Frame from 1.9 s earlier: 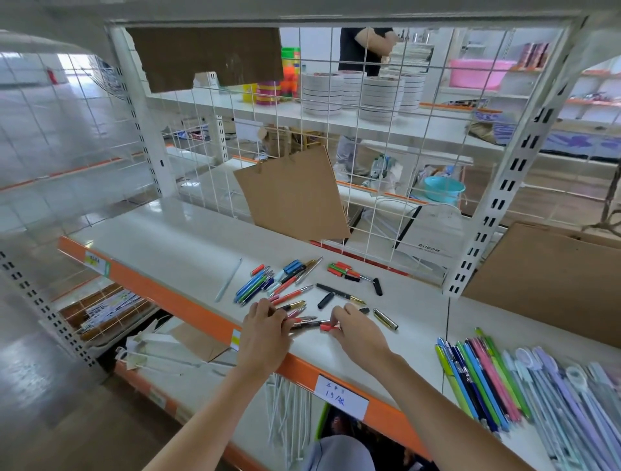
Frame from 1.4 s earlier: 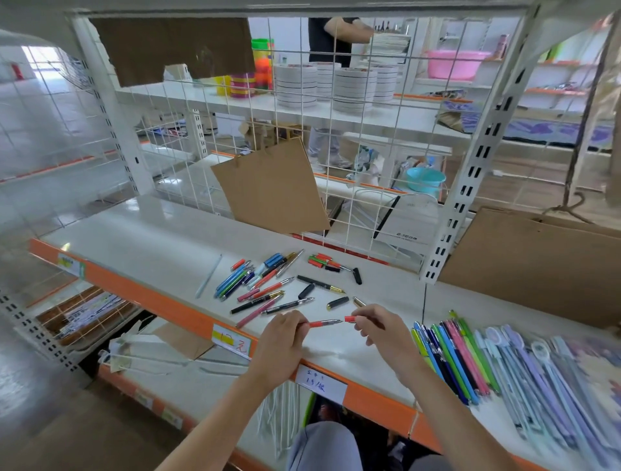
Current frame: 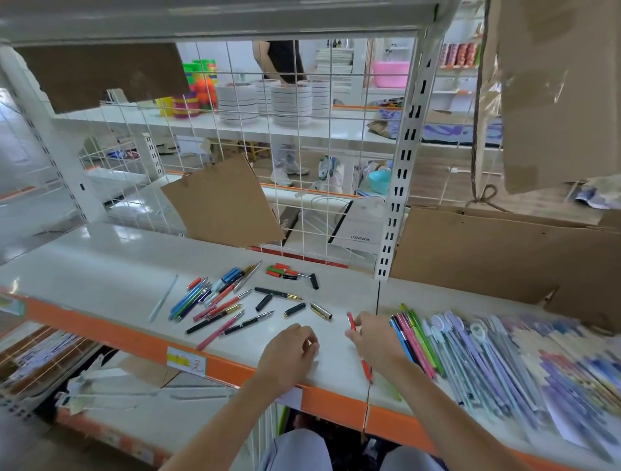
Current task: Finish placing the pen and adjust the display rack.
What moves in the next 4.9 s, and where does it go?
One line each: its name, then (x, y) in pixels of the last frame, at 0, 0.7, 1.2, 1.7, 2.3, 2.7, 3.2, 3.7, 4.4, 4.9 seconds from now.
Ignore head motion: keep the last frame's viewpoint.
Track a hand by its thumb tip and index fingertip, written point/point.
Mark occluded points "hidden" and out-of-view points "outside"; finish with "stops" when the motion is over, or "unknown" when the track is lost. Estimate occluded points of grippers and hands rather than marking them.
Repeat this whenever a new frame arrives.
black pen with gold nib: (277, 293) (277, 293) (290, 297) (267, 309) (303, 344) (305, 347) (324, 326) (357, 357) (358, 351) (359, 347)
black pen cap with gold trim: (295, 310) (295, 310) (295, 310) (293, 313) (339, 338) (328, 340) (339, 320) (344, 328) hidden hidden
silver pen cap: (321, 312) (317, 308) (329, 313) (329, 314) (329, 316) (329, 316) (329, 316) (329, 316) (312, 317) (292, 330)
black pen with silver tip: (246, 323) (258, 317) hidden hidden (246, 323) (246, 323) (246, 323) (246, 323) (256, 318) (246, 323)
left hand: (316, 336)/(315, 339) (255, 317)/(255, 314) (285, 291)/(285, 282) (265, 310)/(264, 313) (307, 339)/(305, 346) (308, 343)/(307, 352) (319, 327)/(315, 338) (304, 336)/(300, 342) (242, 318)/(242, 318) (232, 294)/(227, 297)
right hand: (349, 326)/(354, 329) (322, 303)/(323, 298) (331, 316)/(331, 312) (298, 311)/(293, 305) (344, 329)/(337, 335) (335, 335)/(329, 338) (327, 321)/(326, 328) (342, 332)/(353, 336) (320, 313)/(321, 311) (291, 325)/(294, 325)

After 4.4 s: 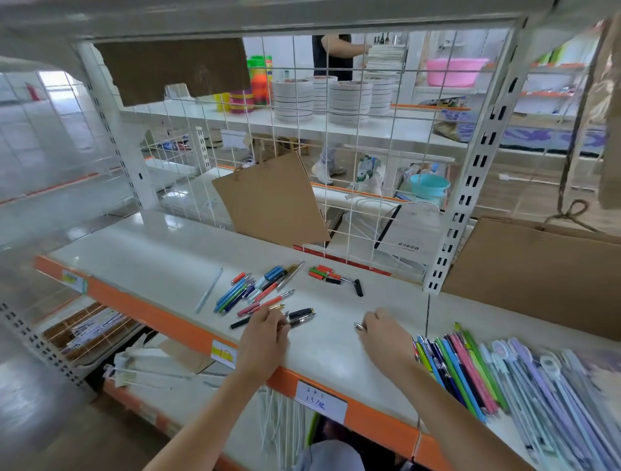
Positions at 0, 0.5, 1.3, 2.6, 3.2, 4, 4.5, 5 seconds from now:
silver pen: (290, 275) (290, 275) (323, 312) (362, 331) (381, 362) (395, 357) (403, 354) (403, 354)
silver pen cap: (360, 327) (339, 339) (368, 318) (386, 323) (371, 336) hidden hidden hidden
black fountain pen: (244, 321) (244, 321) (244, 321) (244, 321) (244, 321) (244, 321) (244, 321) (265, 325)
black pen cap: (358, 287) (358, 287) (358, 287) (358, 287) (358, 287) (358, 285) (347, 332) (346, 336)
black pen with silver tip: (299, 320) (289, 325) (289, 325) (289, 325) (295, 323) (304, 320) (316, 350) (316, 350)
left hand: (285, 319)/(285, 319) (276, 293)/(270, 296) (306, 317)/(308, 323) (346, 339)/(349, 352) (318, 331)/(318, 328) (303, 317)/(304, 311) (290, 311)/(294, 314) (262, 322)/(258, 317)
right hand: (366, 323)/(366, 320) (335, 332)/(337, 333) (358, 320)/(357, 317) (372, 320)/(365, 330) (373, 343)/(376, 334) (356, 284)/(369, 279) (345, 330)/(346, 331) (347, 338)/(345, 334)

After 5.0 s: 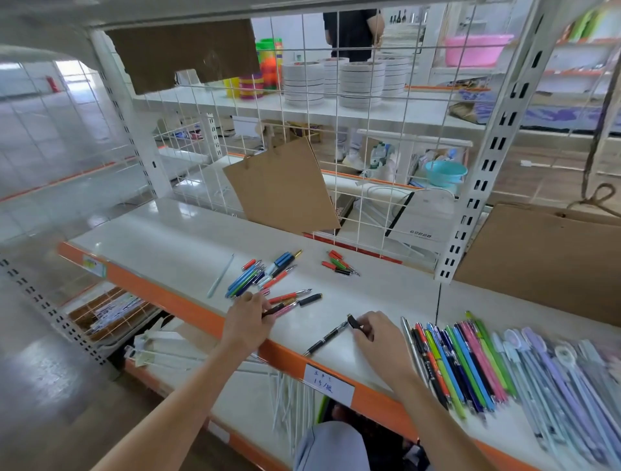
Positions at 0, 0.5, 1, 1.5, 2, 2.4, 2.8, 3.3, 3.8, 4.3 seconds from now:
black fountain pen: (274, 310) (292, 304) (350, 326) (356, 322) (388, 346) (390, 334) (391, 323) stops
black pen cap: (354, 322) (366, 320) (391, 309) (374, 310) (382, 310) hidden hidden hidden hidden hidden
black pen with gold band: (284, 264) (284, 264) (284, 264) (284, 264) (284, 264) (284, 264) (284, 264) (293, 256) (292, 265) (301, 278)
black pen cap: (310, 299) (310, 299) (310, 299) (310, 299) (310, 299) (310, 299) (310, 299) (326, 306) (353, 314) (358, 323)
left hand: (271, 308)/(268, 302) (290, 302)/(282, 298) (340, 319)/(339, 327) (353, 312)/(356, 323) (332, 323)/(333, 321) (301, 310)/(302, 310) (262, 277)/(263, 277) (292, 265)/(281, 255) (286, 270)/(279, 261) (292, 275)/(286, 273)
right hand: (356, 325)/(354, 320) (365, 328)/(364, 324) (392, 304)/(386, 309) (376, 300)/(374, 309) (373, 316)/(381, 324) (374, 317)/(366, 306) (329, 303)/(326, 302) (324, 300)/(328, 299) (353, 313)/(351, 314) (358, 320)/(356, 323)

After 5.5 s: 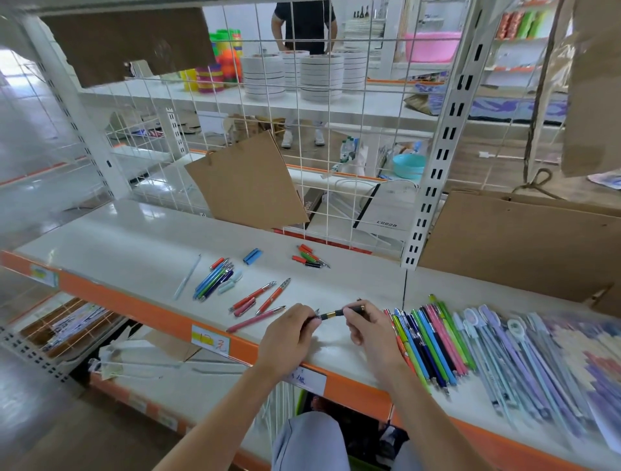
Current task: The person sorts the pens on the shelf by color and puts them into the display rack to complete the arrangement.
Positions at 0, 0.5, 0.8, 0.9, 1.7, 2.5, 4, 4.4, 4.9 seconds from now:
black pen with gold band: (325, 316) (311, 308) (323, 292) (342, 292) (360, 320) stops
black pen cap: (352, 310) (332, 299) (351, 277) (359, 268) hidden hidden hidden hidden hidden
orange pen: (274, 296) (274, 296) (274, 296) (274, 296) (274, 296) (274, 296) (298, 309) (303, 302) (326, 320)
orange pen cap: (302, 260) (302, 260) (302, 260) (302, 260) (302, 260) (302, 260) (326, 294) (340, 325) (346, 316)
left hand: (316, 313)/(313, 318) (307, 308)/(303, 316) (310, 309)/(309, 302) (300, 306)/(302, 300) (254, 295)/(252, 294) (240, 293)/(238, 287) (296, 307)/(291, 301) (295, 300)/(294, 304) (317, 319)/(312, 326)
right hand: (346, 311)/(343, 314) (321, 299)/(324, 308) (341, 278)/(337, 283) (351, 271)/(348, 280) (308, 312)/(301, 316) (278, 288)/(273, 292) (321, 297)/(323, 298) (344, 319)/(339, 324) (352, 312)/(346, 315)

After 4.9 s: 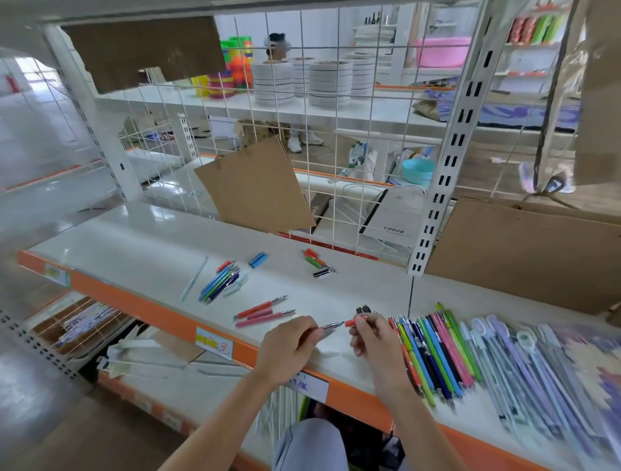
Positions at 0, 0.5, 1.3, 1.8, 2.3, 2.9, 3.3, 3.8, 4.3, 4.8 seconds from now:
orange pen: (330, 326) (329, 325) (352, 336) (380, 354) stops
pink pen: (264, 319) (264, 319) (264, 319) (278, 311) (259, 305) (298, 309) (329, 332) (331, 337) (324, 325) (326, 337)
pink pen cap: (259, 314) (259, 314) (259, 314) (267, 309) (274, 305) (348, 317) (360, 324) (360, 323) (341, 320) (352, 330)
left hand: (321, 325)/(316, 332) (320, 324)/(317, 334) (307, 327)/(303, 329) (277, 311)/(274, 301) (266, 307)/(267, 304) (295, 305)/(292, 312) (325, 330)/(322, 333) (325, 334)/(324, 338) (319, 325)/(318, 329) (325, 335)/(325, 336)
right hand: (356, 318)/(350, 322) (347, 319)/(339, 321) (357, 286)/(362, 300) (345, 300)/(340, 296) (277, 302)/(277, 301) (342, 319)/(341, 327) (356, 320)/(348, 328) (354, 320)/(347, 331) (347, 323)/(339, 321) (345, 332)/(341, 327)

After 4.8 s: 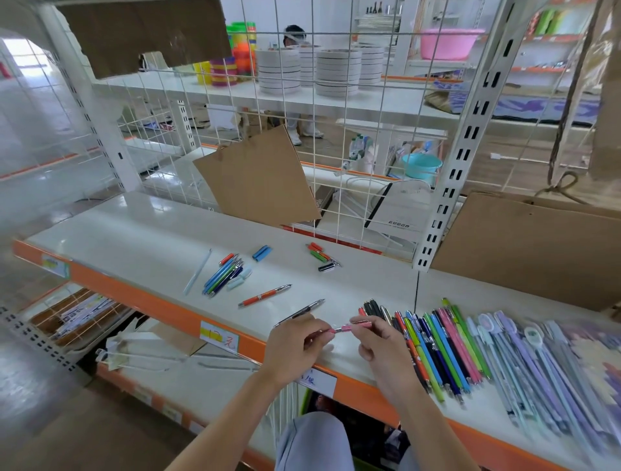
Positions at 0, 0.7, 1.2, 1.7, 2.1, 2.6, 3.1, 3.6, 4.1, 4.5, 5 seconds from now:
pink pen: (333, 331) (336, 307) (340, 322) (368, 342) (368, 342) (368, 342) (368, 342) hidden hidden hidden hidden
pink pen cap: (360, 325) (350, 302) (345, 288) hidden hidden hidden hidden hidden hidden hidden hidden
red-orange pen with silver tip: (264, 295) (264, 295) (241, 301) (274, 287) (269, 280) (271, 285) (269, 287) (336, 318) (334, 318) (335, 326) (336, 331)
red-orange pen cap: (315, 247) (315, 247) (315, 247) (315, 247) (312, 245) (309, 282) (317, 285) (365, 314) (354, 314) (351, 323) (348, 320)
bunch of green, red and black pen caps: (321, 257) (321, 257) (321, 257) (321, 257) (318, 257) (315, 294) stops
left hand: (332, 329)/(332, 330) (330, 303)/(329, 305) (297, 289)/(299, 284) (276, 290)/(277, 288) (277, 290)/(276, 289) (277, 292)/(276, 291) (273, 290)/(276, 288) (330, 315)/(330, 316) (325, 314)/(326, 313) (326, 319)/(330, 317) (330, 321)/(334, 329)
right hand: (353, 327)/(348, 322) (337, 299)/(330, 305) (338, 289)/(345, 304) (328, 262)/(331, 268) (308, 244)/(316, 251) (304, 276)/(314, 280) (321, 286)/(321, 294) (356, 321)/(351, 312) (360, 315)/(346, 311) (357, 324)/(345, 323) (348, 311)/(344, 317)

